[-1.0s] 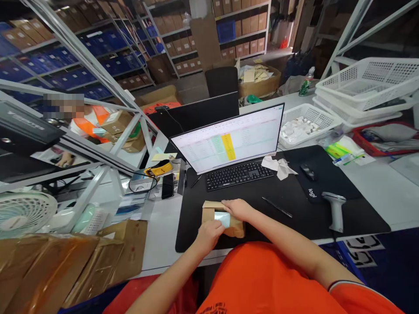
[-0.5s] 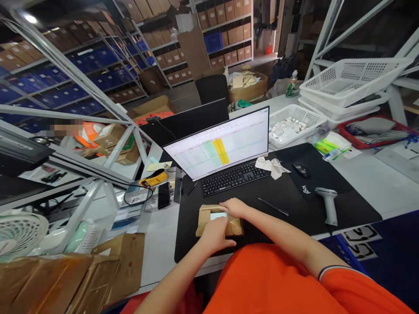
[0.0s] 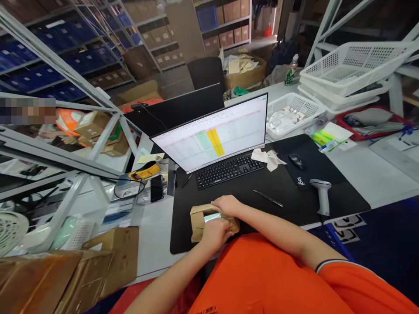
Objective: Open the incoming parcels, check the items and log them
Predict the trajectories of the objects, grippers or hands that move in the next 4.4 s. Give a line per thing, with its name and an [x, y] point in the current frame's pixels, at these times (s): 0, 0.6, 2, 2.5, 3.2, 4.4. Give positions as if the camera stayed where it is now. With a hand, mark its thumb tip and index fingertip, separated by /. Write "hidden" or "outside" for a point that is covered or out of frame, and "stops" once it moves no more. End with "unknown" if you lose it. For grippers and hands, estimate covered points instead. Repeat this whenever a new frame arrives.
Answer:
small cardboard box with open flaps: [213, 222] [213, 222] [217, 226] [215, 228] [158, 231] [149, 238]
pale blue-white product box: [212, 218] [212, 218] [212, 218] [215, 226] [229, 184] [215, 212]
left hand: [231, 234]/[225, 233] [224, 238]/[221, 236] [204, 236]/[194, 227] [181, 227]/[186, 232] [134, 269]/[139, 265] [214, 219]/[206, 218]
right hand: [212, 210]/[210, 205] [214, 207]/[213, 204] [217, 237]/[220, 233] [235, 237]/[227, 219] [249, 198]/[244, 193] [294, 191]/[293, 189]

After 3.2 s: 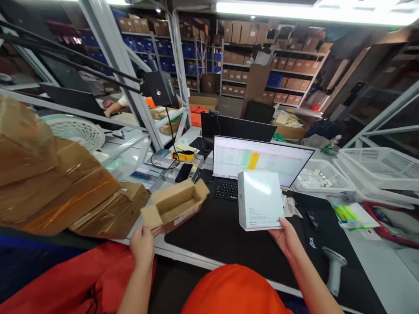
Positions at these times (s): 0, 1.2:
pale blue-white product box: [261, 200] [232, 218]
grey barcode scanner: [335, 268] [330, 260]
left hand: [151, 223]/[154, 223] [232, 222]/[222, 218]
right hand: [279, 217]/[271, 213] [313, 240]/[311, 240]

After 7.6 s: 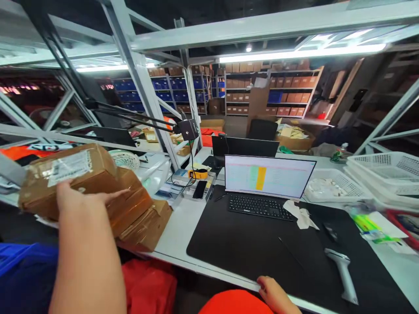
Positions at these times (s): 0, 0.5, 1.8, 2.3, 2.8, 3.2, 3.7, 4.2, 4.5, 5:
grey barcode scanner: [343, 272] [343, 272] [343, 272] [343, 272] [316, 261] [291, 249] [267, 246] [354, 268] [354, 263] [350, 260]
taped brown cardboard parcel: [69, 179] [173, 222] [242, 241] [245, 241] [249, 240] [241, 234] [240, 234] [255, 237] [252, 236] [249, 232]
left hand: [74, 174]/[101, 169] [168, 241]/[160, 227] [232, 252]/[230, 225] [234, 253]/[237, 226] [242, 251]/[237, 226] [237, 233]/[223, 225] [235, 233]/[222, 226] [245, 247]/[248, 221] [238, 238]/[248, 219] [241, 238]/[242, 223]
right hand: [263, 292]/[255, 286] [263, 274]/[258, 266] [276, 222]/[273, 214] [276, 222]/[274, 214] unknown

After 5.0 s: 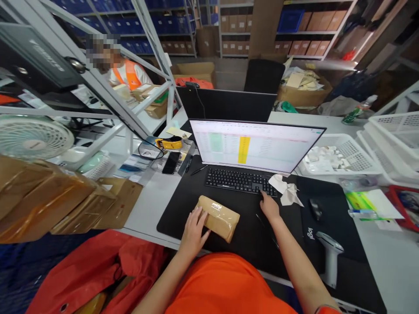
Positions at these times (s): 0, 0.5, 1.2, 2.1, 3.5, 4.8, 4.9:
taped brown cardboard parcel: [218, 218] [218, 220] [217, 220] [211, 220] [210, 224] [220, 217] [220, 216]
slim black utility knife: [267, 230] [267, 230] [262, 214] [213, 220] [211, 212] [266, 243] [273, 235]
left hand: [206, 227]/[207, 212] [206, 230]/[206, 214] [210, 229]/[209, 219] [210, 232]/[208, 221] [207, 237]/[208, 219] [212, 226]/[214, 209] [211, 226]/[214, 210]
right hand: [264, 201]/[262, 192] [264, 203]/[267, 195] [265, 223]/[262, 220] [212, 229]/[209, 218] [212, 213]/[215, 203] [271, 251]/[268, 251] [273, 245]/[270, 244]

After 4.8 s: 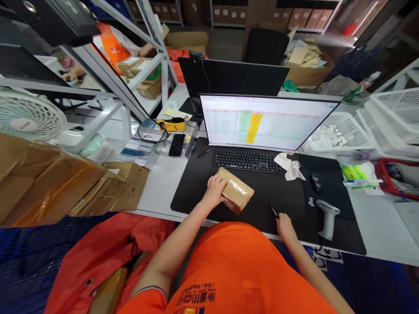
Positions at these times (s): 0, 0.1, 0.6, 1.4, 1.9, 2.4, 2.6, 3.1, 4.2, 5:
taped brown cardboard parcel: [234, 191] [235, 191] [232, 192] [233, 195] [232, 194] [229, 193] [228, 194] [225, 198] [230, 199] [230, 189]
slim black utility knife: [274, 212] [280, 205] [239, 193] [243, 204] [275, 195] [238, 179] [237, 179] [243, 178] [260, 199] [248, 212]
left hand: [227, 200]/[228, 184] [226, 200]/[229, 185] [221, 199]/[224, 187] [219, 204]/[223, 191] [219, 204]/[222, 193] [221, 199]/[220, 199] [222, 198]/[218, 202] [220, 212]/[214, 208] [236, 192]/[236, 187] [222, 181]/[221, 185]
right hand: [279, 218]/[276, 217] [281, 212]/[278, 212] [248, 201]/[243, 194] [255, 216]/[247, 205] [271, 204]/[274, 194] [234, 188]/[238, 178] [232, 189]/[237, 179] [239, 181]/[240, 177] [267, 203]/[263, 196] [256, 218]/[249, 218]

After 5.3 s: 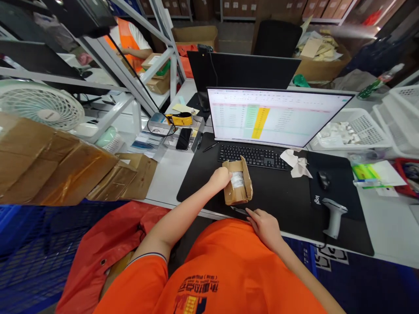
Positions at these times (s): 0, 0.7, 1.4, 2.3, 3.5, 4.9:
taped brown cardboard parcel: [237, 181] [237, 184] [238, 185] [238, 185] [241, 186] [232, 194]
slim black utility knife: [241, 211] [291, 219] [295, 175] [300, 176] stops
white plastic-wrapped bottle: [237, 180] [237, 180] [237, 180] [237, 180] [246, 176] [279, 176]
left hand: [229, 173]/[228, 179] [219, 178]/[221, 174] [220, 180]/[229, 172] [230, 165]/[229, 163] [236, 179]/[234, 174] [211, 192]/[211, 187]
right hand: [249, 217]/[246, 210] [289, 218]/[288, 211] [295, 175]/[297, 169] [247, 204]/[246, 208] [235, 188]/[234, 170] [280, 192]/[274, 178]

